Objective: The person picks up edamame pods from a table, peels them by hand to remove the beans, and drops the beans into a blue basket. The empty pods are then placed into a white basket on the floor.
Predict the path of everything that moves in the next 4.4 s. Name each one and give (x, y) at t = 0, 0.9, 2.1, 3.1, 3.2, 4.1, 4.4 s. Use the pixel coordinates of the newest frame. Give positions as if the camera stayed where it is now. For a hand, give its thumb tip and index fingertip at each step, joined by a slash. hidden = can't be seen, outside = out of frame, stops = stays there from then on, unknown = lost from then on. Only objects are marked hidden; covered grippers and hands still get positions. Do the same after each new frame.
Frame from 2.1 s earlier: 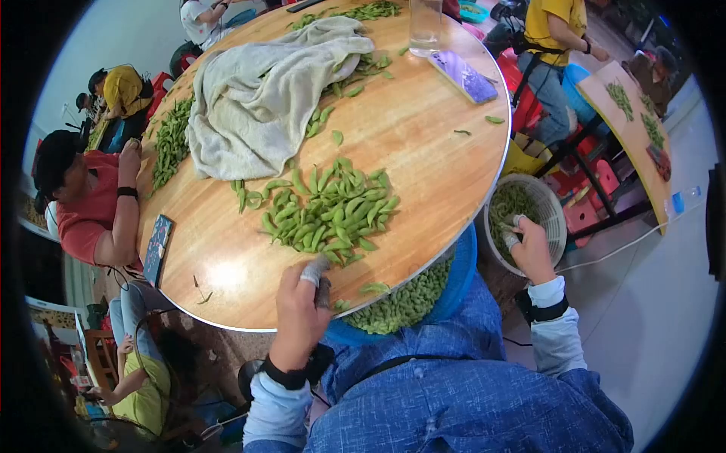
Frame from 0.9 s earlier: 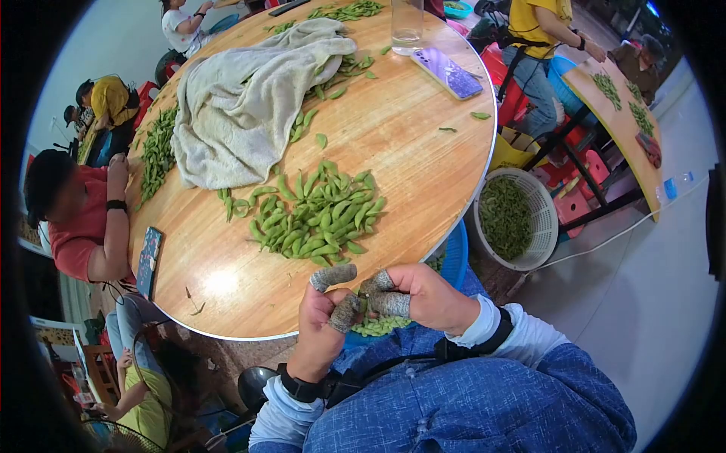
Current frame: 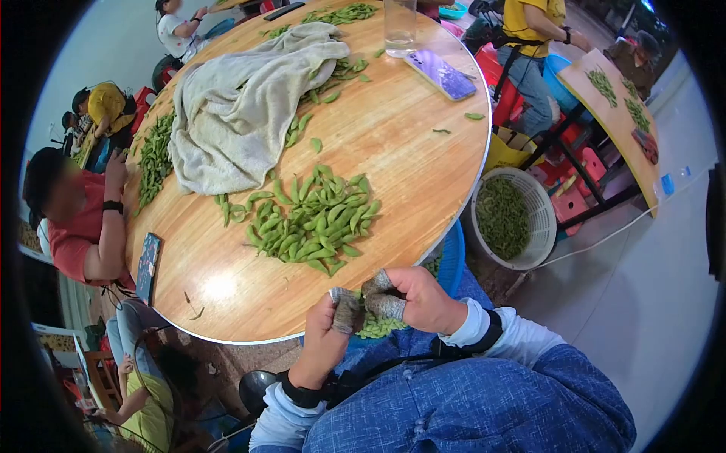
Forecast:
green edamame pod: hidden (319, 265) (354, 281) (375, 287) (374, 287) (368, 298) (368, 301)
left hand: (354, 303)/(356, 300) (315, 275)/(313, 257) (352, 286)/(353, 266) (372, 304)/(371, 305) (373, 304)/(372, 304) (367, 310)/(361, 303) (366, 316)/(370, 311)
right hand: (373, 304)/(369, 302) (480, 234)/(480, 223) (361, 296)/(345, 280) (384, 298)/(372, 296) (386, 299)/(374, 297) (377, 306)/(368, 303) (381, 315)/(378, 305)

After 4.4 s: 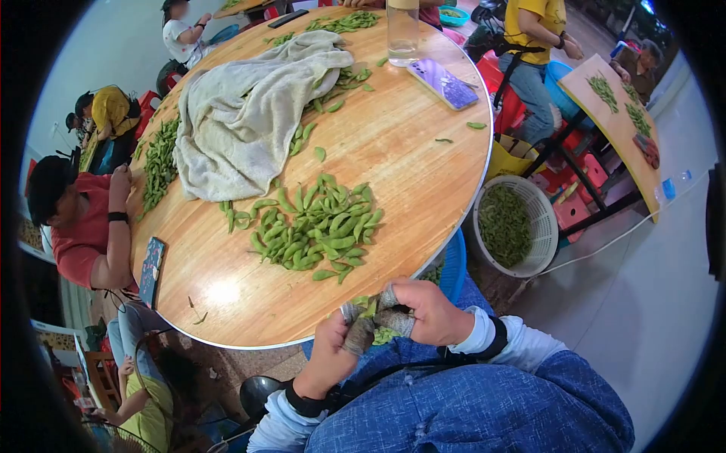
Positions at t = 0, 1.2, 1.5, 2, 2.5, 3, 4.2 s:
green edamame pod: (326, 274) (360, 299) (364, 300) (371, 303) (370, 304) (368, 307) (460, 183)
left hand: (368, 322)/(372, 318) (351, 303)/(350, 298) (355, 305)/(353, 300) (362, 310)/(360, 302) (371, 318)/(364, 305) (368, 318)/(358, 307) (332, 286)/(331, 266)
right hand: (383, 321)/(380, 311) (373, 306)/(366, 308) (374, 309)/(366, 309) (382, 311)/(374, 311) stops

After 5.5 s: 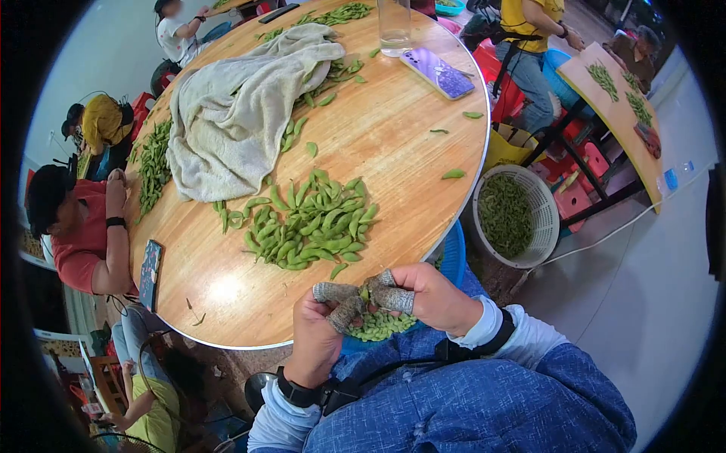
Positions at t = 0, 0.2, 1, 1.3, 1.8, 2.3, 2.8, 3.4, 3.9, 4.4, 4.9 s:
green edamame pod: (365, 293) (367, 293) (367, 292) (365, 295) (366, 299) (364, 308) (368, 312) hidden hidden hidden hidden
green edamame pod: hidden hidden hidden hidden hidden hidden hidden (319, 246) (357, 292) (366, 300) (370, 295)
left hand: (356, 301)/(350, 290) (359, 303)/(350, 292) (363, 312)/(358, 297) (362, 313)/(357, 298) (364, 317)/(355, 300) (360, 316)/(358, 307) (361, 318)/(360, 302) (313, 264)/(314, 248) (350, 301)/(349, 297) (360, 311)/(357, 305) (364, 313)/(363, 298)
right hand: (376, 300)/(367, 302) (377, 300)/(369, 305) (375, 304)/(367, 301) (375, 304)/(366, 299) (375, 309)/(365, 303) (376, 314)/(371, 313) (391, 311)/(387, 303) (438, 265)/(436, 255) (372, 301)/(361, 296) (377, 304)/(367, 303) (379, 303)/(370, 302)

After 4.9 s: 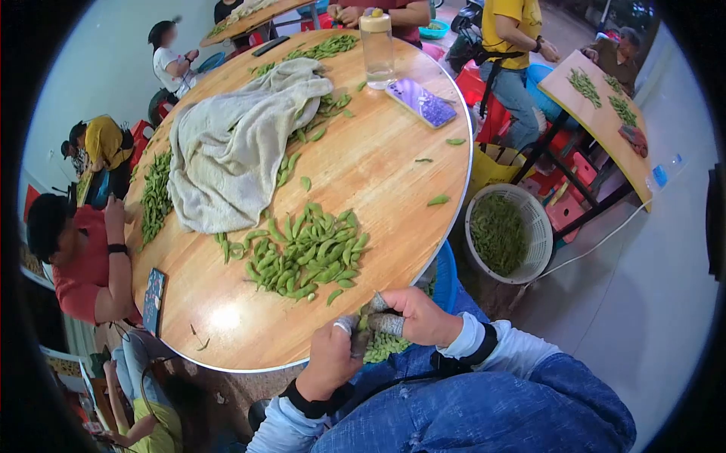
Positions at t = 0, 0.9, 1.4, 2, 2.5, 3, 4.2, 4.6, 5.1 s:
green edamame pod: (364, 317) (351, 323) (365, 308) (364, 313) (359, 313) (364, 316) (351, 332) (428, 241) (439, 228)
empty edamame husk: (363, 311) (363, 311) (363, 311) (363, 311) (363, 311) (363, 311) (363, 311) (363, 311) (399, 278)
left hand: (359, 334)/(358, 320) (350, 331)/(352, 312) (357, 332)/(355, 316) (350, 345)/(353, 324) (362, 339)/(363, 335) (369, 343)/(366, 333) (356, 348)/(356, 340) (312, 324)/(314, 309) (320, 320)/(316, 302)
right hand: (372, 324)/(364, 323) (373, 329)/(371, 321) (373, 312)/(367, 312) (370, 314)/(362, 313) (371, 329)/(356, 324) (375, 329)/(362, 324) (375, 341)/(369, 333) (444, 252)/(442, 240) (354, 313)/(349, 306)

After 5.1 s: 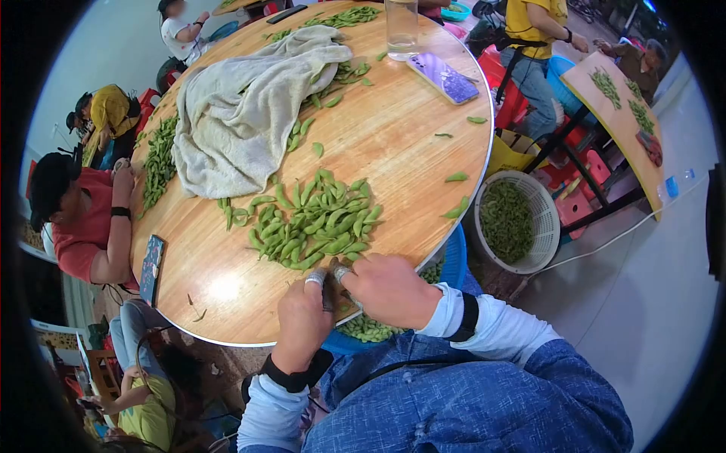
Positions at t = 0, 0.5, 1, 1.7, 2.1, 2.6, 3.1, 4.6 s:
empty edamame husk: (411, 255) (450, 222) hidden hidden hidden hidden hidden hidden
green edamame pod: (330, 272) (320, 283) hidden hidden hidden hidden hidden hidden
green edamame pod: hidden hidden hidden (323, 267) (348, 280) (366, 293) (375, 285) (375, 314)
left hand: (325, 295)/(321, 276) (328, 305)/(325, 290) (348, 317)/(348, 303) (329, 276)/(316, 254) (345, 285)/(332, 266) (367, 315)/(361, 299) (365, 298)/(373, 301) (375, 327)/(374, 322)
right hand: (362, 289)/(357, 281) (460, 241)/(459, 235) (423, 263)/(429, 255) (364, 307)/(347, 284) (369, 293)/(359, 286) (393, 301)/(384, 293) (384, 301)/(371, 297) (386, 325)/(381, 316)

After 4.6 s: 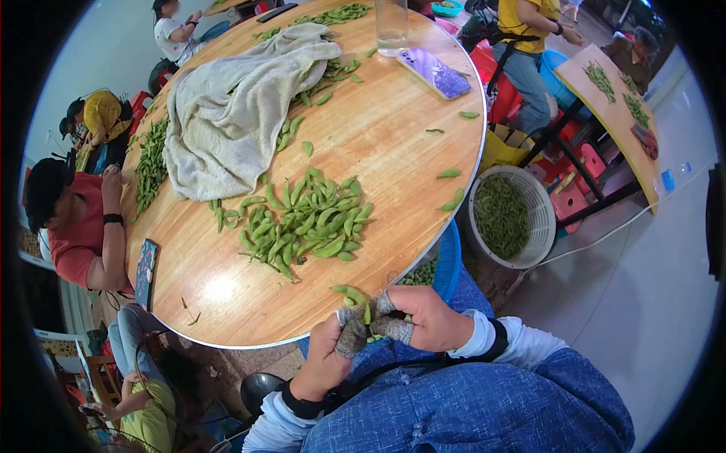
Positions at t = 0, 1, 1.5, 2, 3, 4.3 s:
green edamame pod: (368, 315) (366, 322) (447, 239) hidden hidden hidden
green edamame pod: (349, 292) (349, 292) (351, 294) (348, 300) (357, 295) (362, 301)
left hand: (367, 328)/(366, 323) (369, 341)/(366, 327) (339, 314)/(334, 298) (349, 326)/(347, 313) (361, 307)/(362, 309) (364, 317)/(360, 312)
right hand: (379, 326)/(373, 316) (389, 331)/(386, 324) (459, 247)/(459, 235) (370, 300)/(368, 291) (376, 299)/(364, 294) (377, 296)/(366, 298)

